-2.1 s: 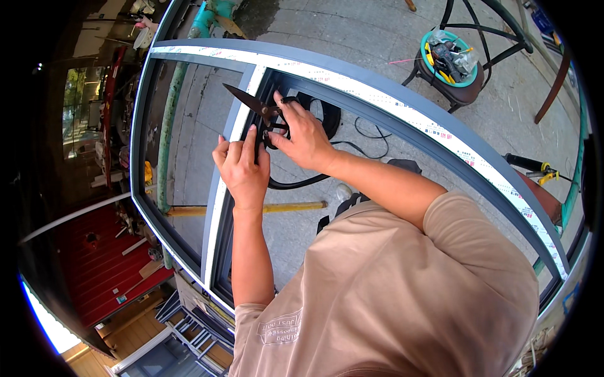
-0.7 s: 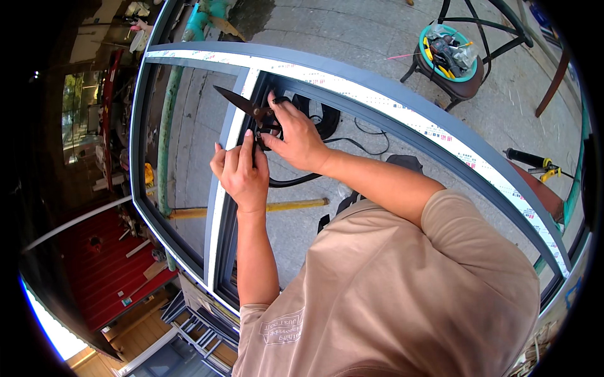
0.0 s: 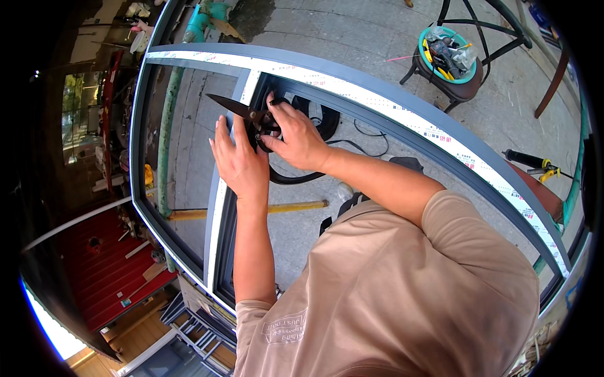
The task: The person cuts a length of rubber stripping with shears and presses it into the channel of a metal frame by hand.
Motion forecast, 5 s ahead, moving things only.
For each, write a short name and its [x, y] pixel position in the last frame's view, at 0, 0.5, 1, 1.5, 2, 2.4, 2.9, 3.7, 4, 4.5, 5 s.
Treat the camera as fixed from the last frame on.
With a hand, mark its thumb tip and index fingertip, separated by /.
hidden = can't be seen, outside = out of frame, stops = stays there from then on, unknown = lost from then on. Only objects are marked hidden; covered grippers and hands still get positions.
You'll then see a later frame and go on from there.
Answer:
large black-handled shears: [254, 116] [255, 116] [256, 116] [257, 118] [260, 115] [263, 116] [259, 116] [258, 113] [258, 113] [259, 112] [263, 105]
left hand: [251, 138]/[237, 112] [253, 137]/[236, 108] [254, 133]/[237, 103] [255, 135]/[253, 105] [254, 127]/[256, 106] [254, 129]/[255, 103] [251, 131]/[255, 102] [252, 135]/[260, 103] [251, 135]/[261, 103] [254, 131]/[258, 107] [254, 128]/[263, 100]

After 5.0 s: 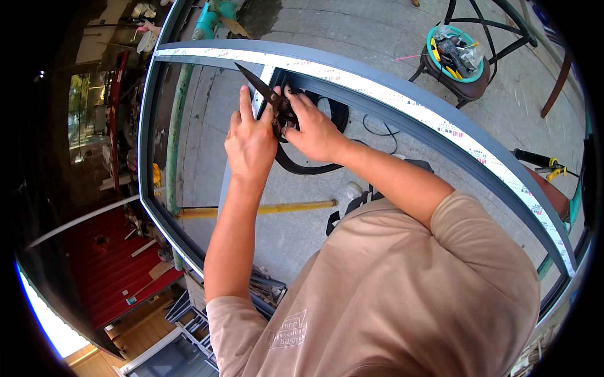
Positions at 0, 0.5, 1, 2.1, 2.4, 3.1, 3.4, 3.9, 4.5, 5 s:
large black-handled shears: [276, 101] [296, 118] [291, 130] [293, 132] [289, 134] [288, 134] [288, 117] [269, 42] [266, 57] [266, 57]
black rubber sealing strip: [279, 151] [281, 149] [283, 159] [283, 164] [282, 170] [281, 172] [286, 176] [292, 177] [283, 168] [279, 157]
left hand: [266, 123]/[275, 96] [276, 117]/[271, 86] [271, 124]/[239, 100] [279, 117]/[239, 95] [276, 119]/[241, 96] [272, 129]/[239, 105] [274, 126]/[240, 104] [277, 122]/[242, 99] [272, 127]/[232, 101] [309, 181]/[279, 168]
right hand: [284, 130]/[287, 89] [291, 138]/[299, 129] [284, 156]/[290, 150] [280, 155]/[285, 153] [277, 157]/[279, 153] [283, 154]/[285, 149] [287, 140]/[295, 130] [291, 47]/[295, 30] [284, 94]/[244, 86] [280, 123]/[234, 114]

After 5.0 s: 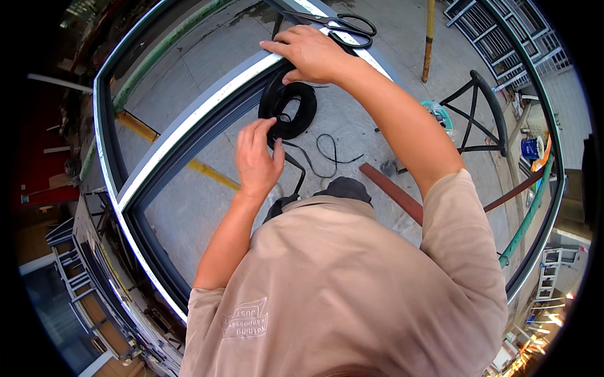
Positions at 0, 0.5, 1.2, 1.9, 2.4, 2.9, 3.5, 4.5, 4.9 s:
black rubber sealing strip: [267, 104] [259, 115] [237, 110] [233, 115] [235, 140] [209, 138] [205, 139] [209, 140] [219, 143]
left hand: [277, 141]/[264, 111] [260, 129]/[261, 133] [239, 114]/[227, 116] [241, 113]/[231, 115] [242, 155]/[242, 160] [213, 144]/[209, 158] [210, 141]/[205, 149] [214, 143]/[212, 157] [223, 151]/[224, 166]
right hand: [288, 78]/[263, 44] [281, 81]/[259, 48] [272, 88]/[255, 52] [250, 104]/[231, 71] [251, 102]/[232, 70] [247, 112]/[225, 74] [235, 117]/[217, 83] stops

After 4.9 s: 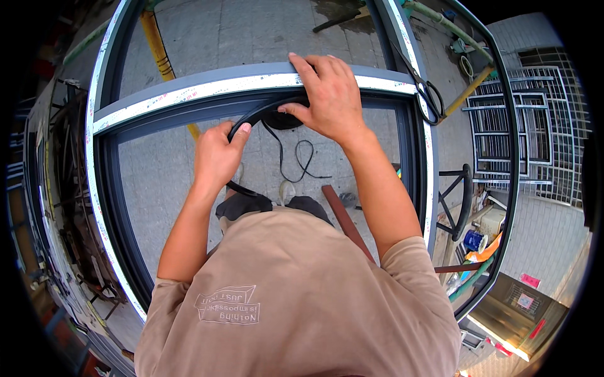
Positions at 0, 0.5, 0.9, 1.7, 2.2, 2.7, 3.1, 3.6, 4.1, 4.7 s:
black rubber sealing strip: [251, 117] [240, 105] [238, 105] [237, 105] [236, 105] [232, 105] [235, 105] [238, 108] [226, 114] [221, 164]
left hand: [248, 126]/[236, 140] [242, 112]/[230, 110] [241, 111]/[229, 108] [240, 109]/[229, 107] [243, 110]/[232, 114] [240, 109]/[227, 112] [237, 110]/[225, 110] [242, 117]/[229, 114] [233, 122]/[223, 114] [235, 215]/[233, 213]
right hand: [285, 107]/[295, 58] [288, 103]/[295, 58] [284, 103]/[294, 58] [285, 99]/[293, 58] [257, 104]/[268, 59] [250, 103]/[250, 62] [286, 105]/[283, 59] [309, 105]/[300, 63] [249, 96]/[235, 60] [252, 84]/[233, 61]

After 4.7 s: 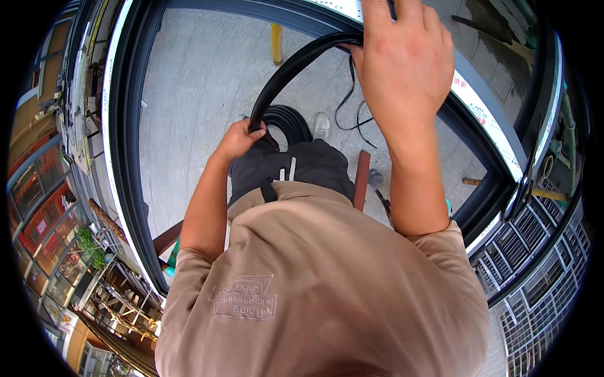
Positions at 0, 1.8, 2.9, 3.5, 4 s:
black rubber sealing strip: [278, 80] [68, 196] [219, 46] [208, 15] [219, 5]
right hand: [376, 22]/outside [348, 30]/outside [352, 44]/outside [350, 46]/outside [337, 43]/outside

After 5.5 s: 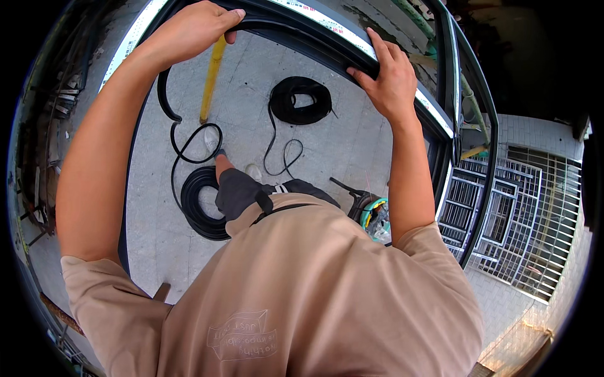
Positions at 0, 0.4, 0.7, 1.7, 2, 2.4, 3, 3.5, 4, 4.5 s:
black rubber sealing strip: [255, 24] [256, 25] [257, 25] [265, 23] [267, 23] [266, 21] [259, 19] [275, 14] [268, 15] [262, 19]
left hand: [242, 15]/[215, 42] [243, 14]/[216, 42] [245, 14]/[221, 42] [247, 13]/[229, 40] [250, 14]/[231, 38] [250, 14]/[232, 33] [247, 9]/[228, 23] [253, 9]/[234, 22] [249, 11]/[228, 20] [244, 14]/[225, 15]
right hand: [352, 70]/[370, 32] [354, 65]/[370, 35] [355, 63]/[372, 37] [324, 45]/[353, 26] [312, 36]/[343, 21] [296, 29]/[330, 10] [283, 29]/outside [319, 42]/[321, 2] [384, 90]/[389, 49] [365, 78]/[383, 45]

